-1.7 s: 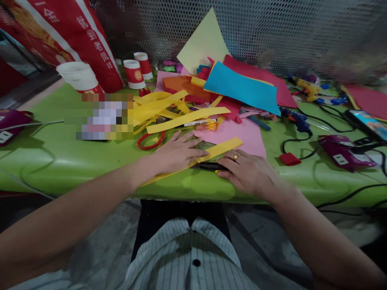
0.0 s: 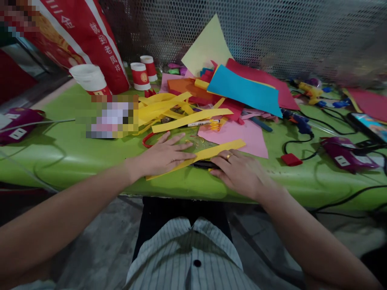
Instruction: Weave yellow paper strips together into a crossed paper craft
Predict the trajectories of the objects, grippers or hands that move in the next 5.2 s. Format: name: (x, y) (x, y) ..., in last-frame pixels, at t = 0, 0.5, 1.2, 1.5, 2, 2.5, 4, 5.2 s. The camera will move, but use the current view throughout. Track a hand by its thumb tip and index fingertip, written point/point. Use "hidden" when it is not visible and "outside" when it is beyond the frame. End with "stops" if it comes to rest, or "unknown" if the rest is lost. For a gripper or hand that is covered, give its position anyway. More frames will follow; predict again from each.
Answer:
yellow paper strip: (197, 157) (198, 158) (198, 159) (198, 159) (198, 160) (201, 157) (202, 148) (208, 151)
black and yellow utility knife: (210, 165) (208, 167) (204, 170) (198, 170) (194, 172) (198, 173) (200, 164) (198, 166)
left hand: (183, 160)/(195, 157) (184, 161)/(195, 158) (185, 161)/(196, 158) (186, 162)/(196, 158) (185, 162)/(196, 158) (181, 161)/(191, 157) (180, 158)/(189, 152) (195, 156)/(198, 134)
right hand: (212, 169)/(213, 165) (210, 171)/(211, 167) (206, 174)/(208, 168) (201, 173)/(203, 169) (196, 177)/(198, 172) (201, 177)/(202, 172) (204, 167)/(205, 164) (201, 169)/(202, 164)

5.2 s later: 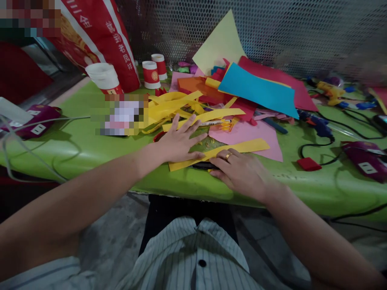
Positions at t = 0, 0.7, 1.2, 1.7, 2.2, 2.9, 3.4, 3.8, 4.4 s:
yellow paper strip: (219, 151) hidden hidden hidden (219, 151) (225, 149) (217, 154) (216, 143) (158, 108)
black and yellow utility knife: (209, 166) (204, 170) (202, 172) (197, 171) (248, 144) (261, 110) (275, 105) stops
right hand: (211, 170)/(212, 164) (209, 173)/(210, 168) (206, 174)/(207, 170) (202, 174)/(203, 170) (247, 152)/(243, 145) (246, 125)/(242, 121) (233, 151)/(234, 152) (227, 151)/(221, 132) (229, 103)/(224, 92)

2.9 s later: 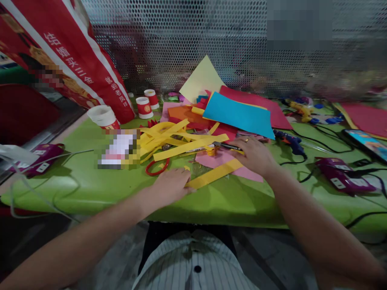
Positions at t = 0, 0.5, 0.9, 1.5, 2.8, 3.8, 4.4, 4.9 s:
yellow paper strip: (212, 175) (206, 179) (205, 168) (153, 139) (171, 126) (172, 130) (175, 133) (176, 131)
yellow paper strip: hidden hidden hidden hidden hidden (211, 122) (228, 93) (216, 112)
black and yellow utility knife: (233, 147) (247, 143) stops
left hand: (193, 189)/(186, 185) (194, 189)/(189, 184) (188, 171)/(191, 171) (169, 130)/(169, 129) (173, 119)/(184, 124) (177, 121)/(182, 117) (179, 120)/(187, 121) (163, 115)/(170, 111)
right hand: (230, 151)/(227, 146) (221, 175)/(222, 176) (215, 175)/(209, 157) (211, 135)/(206, 126) (193, 150)/(192, 150) (215, 127)/(214, 119) (234, 105)/(231, 116) (212, 119)/(214, 121)

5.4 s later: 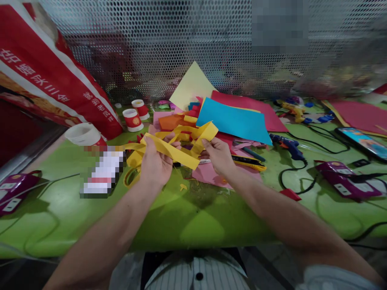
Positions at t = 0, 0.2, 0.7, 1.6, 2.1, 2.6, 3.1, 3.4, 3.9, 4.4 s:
yellow paper strip: (169, 150) (166, 149) (164, 147) (169, 142) (167, 144) (167, 143) (166, 142) stops
yellow paper strip: (208, 131) (205, 135) (205, 141) (203, 130) stops
left hand: (146, 133)/(161, 127) (148, 135)/(153, 126) (162, 135)/(174, 136) (191, 148)/(197, 154) (195, 150)/(196, 153) (192, 149)/(194, 155) (192, 149)/(193, 157) stops
right hand: (199, 139)/(199, 143) (196, 143)/(194, 144) (186, 160)/(188, 152) (193, 149)/(199, 153) (195, 147)/(202, 149) (197, 145)/(201, 148) (195, 146)/(197, 151) (195, 148)/(196, 153) (191, 152)/(196, 155) (191, 151)/(196, 153)

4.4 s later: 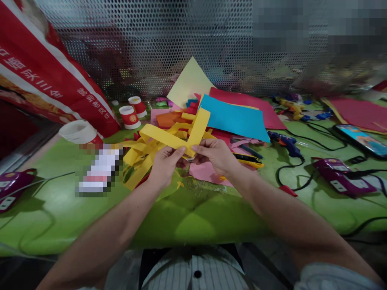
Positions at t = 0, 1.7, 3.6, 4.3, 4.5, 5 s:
yellow paper strip: (162, 137) (170, 142) hidden (158, 131) stops
yellow paper strip: (200, 125) (183, 131) hidden (175, 131) stops
dark blue glue gun: (286, 143) hidden (299, 110) (218, 154) (219, 153) (216, 157)
blue paper sheet: (234, 118) (234, 118) hidden (201, 104) stops

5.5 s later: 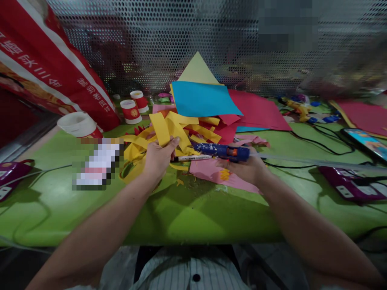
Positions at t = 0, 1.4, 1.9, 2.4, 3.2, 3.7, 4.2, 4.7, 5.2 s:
yellow paper strip: (160, 127) (160, 127) (160, 127) (164, 128) (162, 142) (163, 142) (167, 143) stops
yellow paper strip: (176, 128) (176, 126) (177, 126) (180, 126) (203, 125) (210, 124) (206, 127) stops
dark blue glue gun: (223, 151) hidden (301, 137) (305, 143) stops
left hand: (180, 140)/(175, 146) (179, 139)/(175, 144) (179, 139)/(175, 143) (184, 142)/(179, 145) (175, 142)/(186, 146) (175, 135)/(187, 131) (181, 138)/(192, 131) (185, 139)/(192, 133) (186, 139)/(193, 136)
right hand: (212, 164)/(223, 161) (249, 128)/(257, 134) unknown

